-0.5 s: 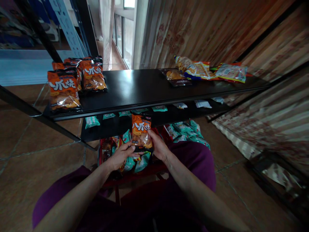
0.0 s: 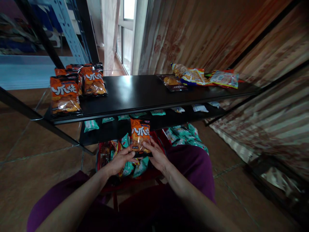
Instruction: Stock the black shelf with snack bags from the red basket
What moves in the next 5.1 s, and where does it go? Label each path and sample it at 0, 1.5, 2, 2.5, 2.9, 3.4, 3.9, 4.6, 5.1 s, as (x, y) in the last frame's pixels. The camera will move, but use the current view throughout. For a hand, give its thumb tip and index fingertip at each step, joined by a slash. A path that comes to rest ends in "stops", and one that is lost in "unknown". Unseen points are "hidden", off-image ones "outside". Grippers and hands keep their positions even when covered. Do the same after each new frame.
orange snack bag with white lettering: (141, 137) (138, 135) (138, 135) (139, 134) (130, 139) (127, 144) (128, 149) (131, 150) (131, 150)
left hand: (137, 152)/(140, 146) (135, 150)/(136, 147) (134, 152)/(137, 146) (133, 153)/(135, 144) (123, 137)/(127, 135) (117, 134)/(125, 135) (119, 135)/(124, 136) (121, 135)/(125, 136) (121, 134)/(123, 134)
right hand: (143, 143)/(144, 137) (143, 150)/(143, 139) (145, 149)/(145, 141) (145, 149)/(145, 139) (145, 153)/(135, 146) (140, 162)/(128, 156) (142, 154)/(142, 144) (140, 158)/(139, 151) (141, 161)/(139, 154)

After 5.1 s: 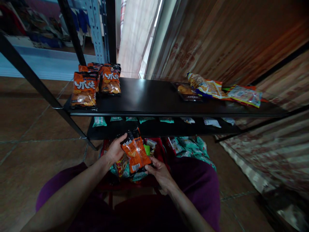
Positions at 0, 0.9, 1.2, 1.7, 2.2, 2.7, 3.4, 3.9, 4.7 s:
orange snack bag with white lettering: (136, 152) (137, 151) (139, 151) (138, 152) (139, 151) (136, 149) (138, 157) (143, 150) (148, 146)
left hand: (128, 135)/(130, 135) (129, 136)/(134, 132) (132, 138)/(136, 138) (128, 135)/(133, 137) (127, 135)/(131, 135) (126, 134)/(130, 135) (134, 139)/(135, 139) (135, 141)/(140, 142) (138, 149)/(140, 141)
right hand: (144, 165)/(143, 158) (144, 166)/(143, 160) (146, 165)/(147, 159) (144, 165)/(146, 165) (147, 165)/(148, 162) (153, 156)/(150, 154) (148, 148)/(146, 142) (154, 138)/(155, 139) (143, 160)/(148, 142)

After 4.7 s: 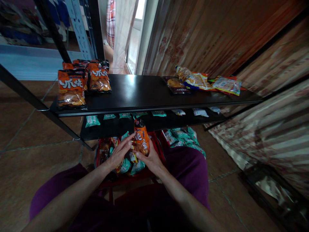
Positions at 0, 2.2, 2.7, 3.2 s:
orange snack bag with white lettering: (141, 140) (139, 145) (137, 134) (126, 98)
left hand: (132, 143)/(134, 136) (134, 147)/(134, 140) (136, 141)/(134, 131) (123, 108)/(114, 101)
right hand: (137, 153)/(141, 136) (148, 126)/(150, 129) (148, 114)/(142, 116) (130, 101)/(128, 98)

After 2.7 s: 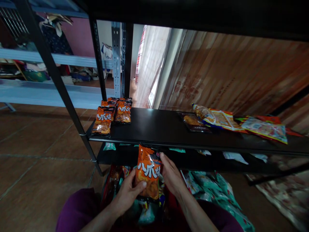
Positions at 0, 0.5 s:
orange snack bag with white lettering: (149, 172) (142, 135)
left hand: (147, 180)/(146, 168) (139, 144)/(132, 135)
right hand: (161, 153)/(155, 153) (145, 139)/(144, 135)

